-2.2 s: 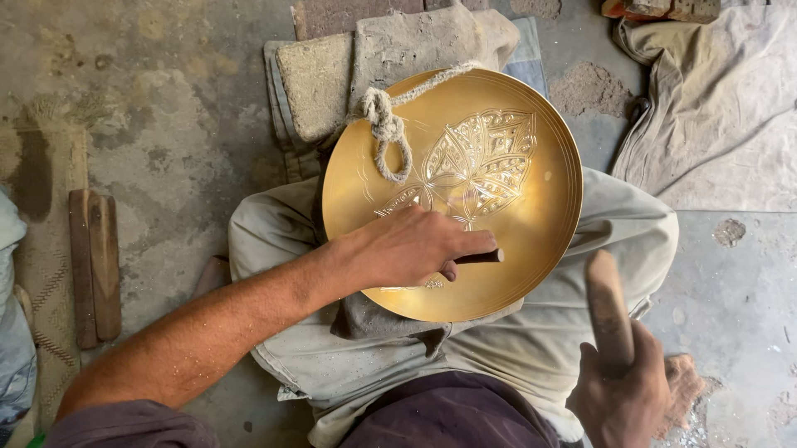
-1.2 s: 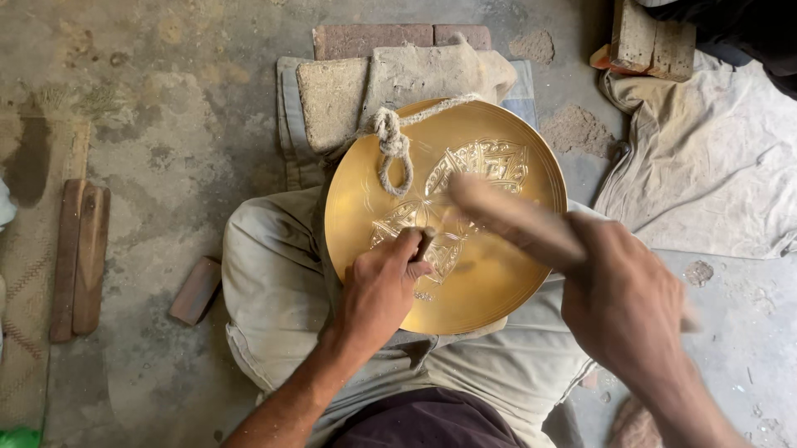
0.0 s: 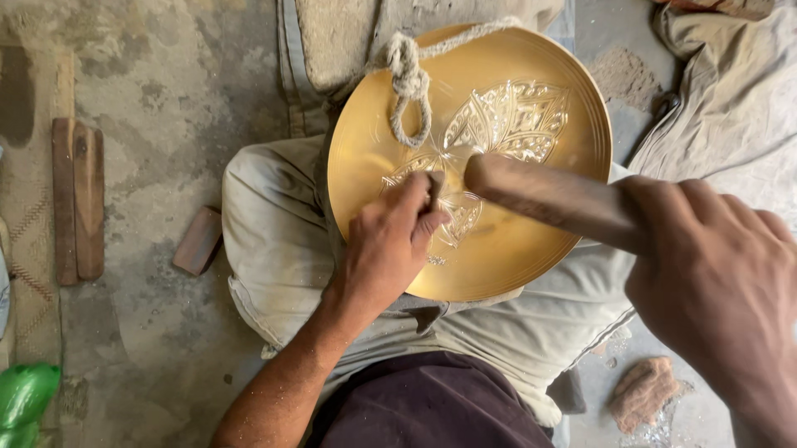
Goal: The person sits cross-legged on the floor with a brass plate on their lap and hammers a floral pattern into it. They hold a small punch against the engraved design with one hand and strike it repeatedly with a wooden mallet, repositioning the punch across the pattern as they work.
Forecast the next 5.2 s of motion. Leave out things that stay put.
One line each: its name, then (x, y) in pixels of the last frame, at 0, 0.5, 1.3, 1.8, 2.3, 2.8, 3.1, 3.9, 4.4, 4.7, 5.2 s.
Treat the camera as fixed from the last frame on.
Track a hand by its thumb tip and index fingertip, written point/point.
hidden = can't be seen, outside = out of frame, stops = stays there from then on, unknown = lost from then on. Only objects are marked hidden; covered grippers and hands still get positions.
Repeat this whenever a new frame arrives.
small metal punch: (433, 193) (459, 218) (413, 159) (464, 163) (425, 178) (424, 175) (451, 167) (416, 176) (407, 189) (403, 199) (397, 213)
wooden mallet stick: (610, 214) (658, 193) (663, 122) (714, 72) (572, 113) (556, 89) (606, 80) (618, 105) (535, 95) (528, 140) (505, 136)
left hand: (451, 215)/(432, 188) (449, 232)/(460, 207) (440, 175)/(414, 156) (467, 182)/(468, 151) (444, 184)/(423, 175) (447, 183)/(423, 168) (445, 184)/(442, 160) (439, 183)/(417, 167) (429, 192)/(409, 188) (424, 206)/(409, 220) (429, 205)/(406, 208)
right hand: (651, 226)/(631, 190) (620, 249)/(660, 214) (671, 186)/(706, 101) (653, 175)/(712, 87) (630, 102)/(586, 73) (611, 69)/(560, 42) (657, 124)/(634, 47) (691, 124)/(654, 50) (583, 83)/(558, 58) (502, 139)/(486, 112) (549, 128)/(507, 70)

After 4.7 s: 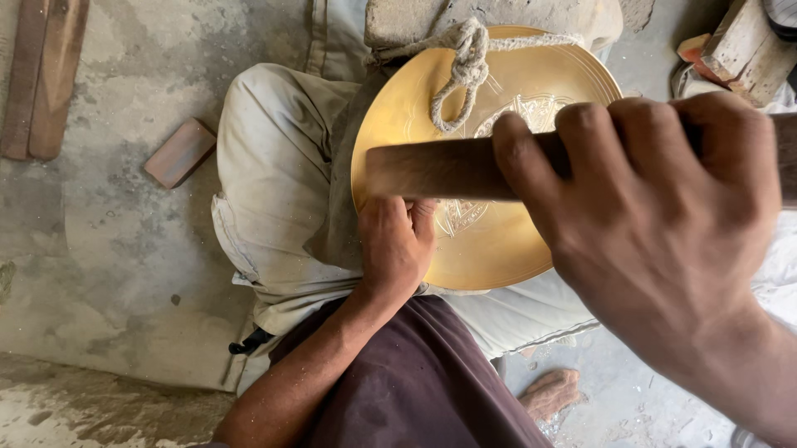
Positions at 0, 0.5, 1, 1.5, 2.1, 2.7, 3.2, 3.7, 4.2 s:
small metal punch: (419, 177) (409, 189) (434, 181) (484, 201) (491, 197) (484, 215) (466, 171) (405, 190) (401, 192)
wooden mallet stick: (567, 164) (548, 154) (601, 175) (620, 258) (550, 305) (574, 298) (661, 206) (595, 180) (525, 154)
left hand: (434, 189)/(415, 198) (441, 190)/(418, 186) (455, 196)/(438, 180) (455, 198)/(485, 189) (467, 201)/(500, 193) (467, 202)/(504, 212) (446, 179)/(468, 162) (441, 191)/(415, 184) (432, 194)/(414, 194)
right hand: (544, 156)/(538, 126) (588, 159)/(574, 96) (641, 183)/(620, 135) (584, 288)/(610, 250) (517, 320)/(551, 307) (547, 301)/(572, 289) (595, 240)/(631, 220) (628, 205)/(635, 152) (564, 130)/(536, 107)

